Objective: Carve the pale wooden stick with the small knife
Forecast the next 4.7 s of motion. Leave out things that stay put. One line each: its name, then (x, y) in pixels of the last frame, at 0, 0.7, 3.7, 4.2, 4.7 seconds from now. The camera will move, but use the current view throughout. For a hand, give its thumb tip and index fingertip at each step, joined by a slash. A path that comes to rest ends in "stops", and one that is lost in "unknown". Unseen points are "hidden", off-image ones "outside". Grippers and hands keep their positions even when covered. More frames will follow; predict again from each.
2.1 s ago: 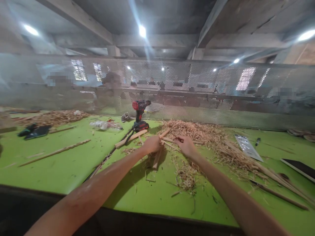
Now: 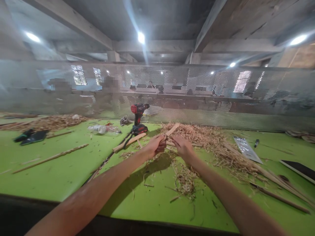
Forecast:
small carving knife: (172, 138) (176, 138) (174, 141) (199, 131) (186, 137)
left hand: (167, 137)/(169, 137) (169, 138)/(170, 139) (170, 138)/(172, 140) (168, 136)/(167, 145) (169, 139)/(171, 141)
right hand: (173, 141)/(169, 139) (180, 142)/(174, 138) (174, 142)/(171, 140) (198, 130)/(194, 130) (181, 135)/(177, 135)

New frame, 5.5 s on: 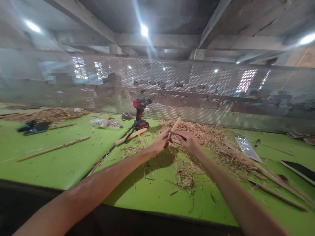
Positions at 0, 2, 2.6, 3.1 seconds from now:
pale wooden stick: (172, 130) (174, 133) (175, 135) (182, 141)
small carving knife: (176, 134) (183, 133) (182, 134) hidden
left hand: (174, 136)/(174, 138) (176, 137)/(176, 136) (176, 139)/(177, 139) (181, 146)/(181, 147)
right hand: (178, 136)/(175, 135) (182, 133)/(178, 132) (185, 134)/(180, 132) unknown

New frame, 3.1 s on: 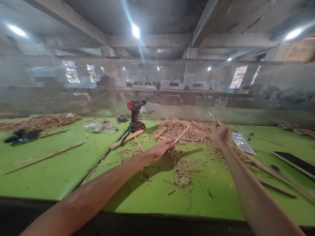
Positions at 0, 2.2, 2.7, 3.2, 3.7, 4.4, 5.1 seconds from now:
pale wooden stick: (178, 139) (167, 132) (167, 132) (169, 133) (167, 134) (168, 132) (169, 135)
small carving knife: hidden (170, 135) (169, 135) (173, 134) (200, 126) (170, 134) (198, 126)
left hand: (177, 144)/(177, 146) (170, 135)/(167, 137) (170, 134)/(170, 137) (172, 134)/(172, 137) (171, 135)/(173, 135) (168, 133)/(171, 134) (170, 135)/(174, 136)

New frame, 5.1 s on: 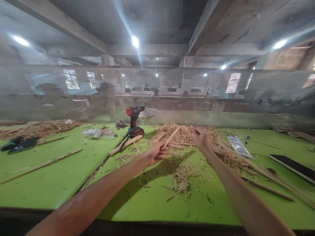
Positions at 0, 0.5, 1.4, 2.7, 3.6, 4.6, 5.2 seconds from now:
small carving knife: (196, 131) (173, 138) (193, 134) (199, 135) (172, 139) (204, 133) (185, 135)
right hand: (193, 128)/(190, 129) (173, 139)/(171, 138) (190, 133)/(188, 134) (195, 132)/(192, 132) (174, 140)/(172, 140) (198, 128)/(195, 131) (181, 129)/(179, 137)

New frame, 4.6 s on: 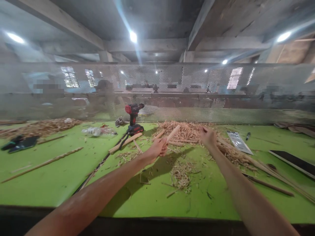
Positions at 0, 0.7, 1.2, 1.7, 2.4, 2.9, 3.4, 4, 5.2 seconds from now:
pale wooden stick: hidden (163, 134) (164, 147) (165, 140) (162, 141) (163, 140) stops
small carving knife: (204, 130) (184, 132) (179, 133) (177, 133) (175, 133) (171, 134) (174, 134) (177, 132) (190, 128)
right hand: (197, 124)/(195, 128) (180, 126)/(179, 134) (174, 133)/(172, 135) unknown

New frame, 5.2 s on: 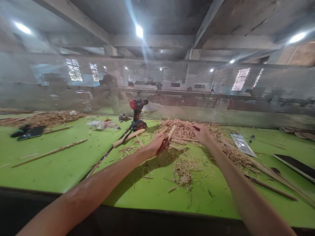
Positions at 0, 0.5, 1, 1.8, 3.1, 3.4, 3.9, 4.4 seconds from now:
pale wooden stick: (169, 137) (169, 137) (177, 141) (167, 138) stops
small carving knife: (194, 127) (178, 133) (177, 133) (176, 134) (175, 134) (185, 131) (177, 134) (175, 135)
left hand: (171, 134)/(172, 138) (171, 134)/(175, 135) (176, 137)/(179, 142) (171, 132)/(175, 135) (171, 133)/(169, 138) (174, 137)/(172, 141) (172, 133)/(174, 137) (173, 134)/(173, 138)
right hand: (188, 127)/(187, 131) (177, 133)/(174, 132) unknown

